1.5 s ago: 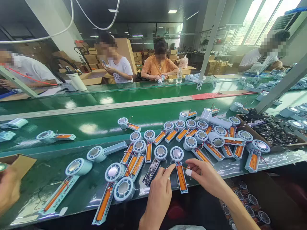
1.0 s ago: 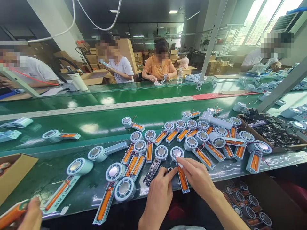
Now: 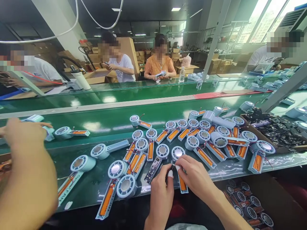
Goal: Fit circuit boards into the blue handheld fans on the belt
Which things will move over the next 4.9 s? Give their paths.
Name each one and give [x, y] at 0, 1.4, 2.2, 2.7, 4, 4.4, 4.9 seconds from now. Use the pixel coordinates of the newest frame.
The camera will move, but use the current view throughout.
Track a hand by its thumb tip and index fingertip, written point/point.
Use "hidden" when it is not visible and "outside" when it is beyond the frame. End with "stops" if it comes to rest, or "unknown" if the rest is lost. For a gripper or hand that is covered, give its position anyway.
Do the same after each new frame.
light blue handheld fan: [181, 167] [182, 166] [180, 170] [180, 167] [176, 168] [179, 167] [175, 165]
black circuit board: [170, 169] hidden [201, 182] [200, 186] [185, 179] [190, 180] [185, 177]
left hand: [169, 174]/[174, 166] [175, 177]/[181, 162] [182, 170]/[182, 165] [185, 174]/[178, 162] [177, 167]/[178, 166] [183, 173]/[178, 162] [174, 167]/[173, 161]
right hand: [180, 166]/[176, 168] [179, 162]/[176, 167] [191, 166]/[189, 164] [192, 166]/[190, 163] [176, 188]/[189, 196] [183, 168]/[190, 190] [183, 181]/[181, 166]

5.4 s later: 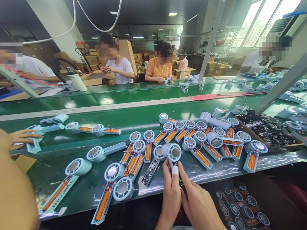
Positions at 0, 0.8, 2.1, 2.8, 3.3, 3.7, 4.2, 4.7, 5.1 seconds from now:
light blue handheld fan: [174, 164] [181, 162] [182, 161] [180, 160] [179, 159] [178, 159] [178, 158] [179, 132] [171, 112]
light blue handheld fan with circuit board: [153, 164] [153, 164] [163, 162] [162, 161] [162, 161] [162, 161] [166, 161] [171, 137] [165, 113]
black circuit board: [180, 179] [185, 170] [186, 168] [184, 168] [182, 166] [180, 166] [180, 167] [178, 142] [177, 128]
left hand: [173, 167]/[169, 158] [168, 169]/[170, 165] [164, 176]/[163, 164] [163, 175]/[164, 162] [163, 173]/[164, 162] [163, 175]/[164, 162] [166, 172]/[166, 163] [155, 173]/[158, 165] [168, 173]/[166, 164]
right hand: [184, 189]/[177, 164] [188, 177]/[185, 160] [189, 180]/[185, 164] [187, 176]/[182, 162] [185, 176]/[179, 160] [182, 175]/[177, 160] [175, 175]/[176, 158] [174, 142]/[178, 145] [163, 116]/[165, 113]

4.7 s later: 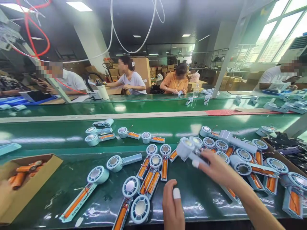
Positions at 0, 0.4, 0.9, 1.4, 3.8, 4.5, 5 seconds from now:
light blue handheld fan: [199, 149] [183, 126] [233, 130] stops
light blue handheld fan with circuit board: [190, 153] [177, 127] [226, 131] stops
black circuit board: [216, 167] [218, 150] [220, 133] stops
light blue handheld fan: [153, 139] [153, 139] [153, 139] [141, 131] [203, 185] stops
black circuit board: hidden hidden hidden hidden hidden [171, 199] [185, 195]
left hand: [174, 193]/[177, 184] [187, 195]/[184, 184] [192, 197]/[185, 185] [188, 189]/[184, 184] [175, 196]/[177, 188] [168, 194]/[170, 190] [188, 197]/[189, 197]
right hand: [195, 160]/[198, 163] [179, 129]/[181, 126] [156, 143]/[156, 140] [139, 138]/[141, 135] unknown

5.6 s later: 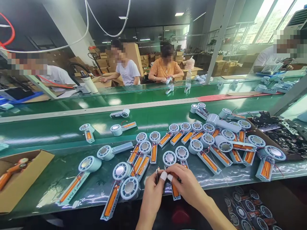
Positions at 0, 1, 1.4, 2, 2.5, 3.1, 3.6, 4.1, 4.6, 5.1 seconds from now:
black circuit board: [158, 175] [159, 175] [160, 175] [163, 176] [164, 178] [158, 177] [158, 178] [158, 178] stops
left hand: [167, 171]/[166, 175] [166, 171]/[166, 178] [164, 173]/[166, 178] [162, 180]/[168, 182] [162, 181]/[169, 185] [160, 178]/[158, 172] [159, 178]/[155, 171] [159, 179]/[163, 175] [161, 176]/[165, 175] [162, 180]/[161, 172]
right hand: [171, 176]/[164, 175] [171, 176]/[165, 177] [171, 173]/[165, 174] [171, 173]/[167, 177] [169, 174]/[166, 178] [178, 172]/[171, 172] [165, 172]/[168, 163] [166, 173]/[164, 176] [169, 177]/[162, 177] [171, 172]/[165, 173]

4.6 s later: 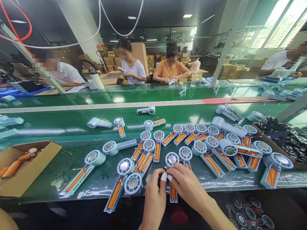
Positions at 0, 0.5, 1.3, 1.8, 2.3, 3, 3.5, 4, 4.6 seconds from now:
black circuit board: [162, 176] [162, 178] [161, 182] [160, 182] [158, 182] [161, 176] stops
left hand: [165, 174]/[168, 174] [165, 178]/[165, 170] [164, 178]/[168, 172] [164, 179]/[168, 172] [165, 178]/[169, 171] [160, 179]/[165, 165] [155, 186]/[167, 171] [157, 179]/[159, 169] [159, 179]/[163, 171]
right hand: [172, 176]/[165, 176] [174, 171]/[168, 172] [174, 171]/[171, 175] [174, 172]/[170, 175] [173, 173]/[166, 174] [183, 183]/[172, 186] [172, 169]/[165, 163] [169, 169]/[163, 169] [169, 170]/[163, 172]

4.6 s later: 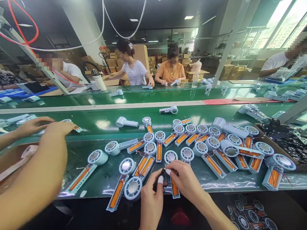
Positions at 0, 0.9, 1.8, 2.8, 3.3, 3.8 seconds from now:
light blue handheld fan: [173, 171] [173, 171] [173, 175] [168, 175] stops
black circuit board: [162, 174] [163, 178] hidden [184, 190] [179, 186] [174, 182]
left hand: [161, 178]/[164, 171] [166, 177]/[168, 170] [175, 179]/[173, 173] [170, 176]/[168, 168] [165, 173]/[165, 169] [166, 172]/[169, 174]
right hand: [171, 170]/[164, 172] [172, 168]/[167, 170] [171, 173]/[173, 178] [177, 176]/[175, 173] [182, 176]/[180, 181] [171, 188]/[183, 203]

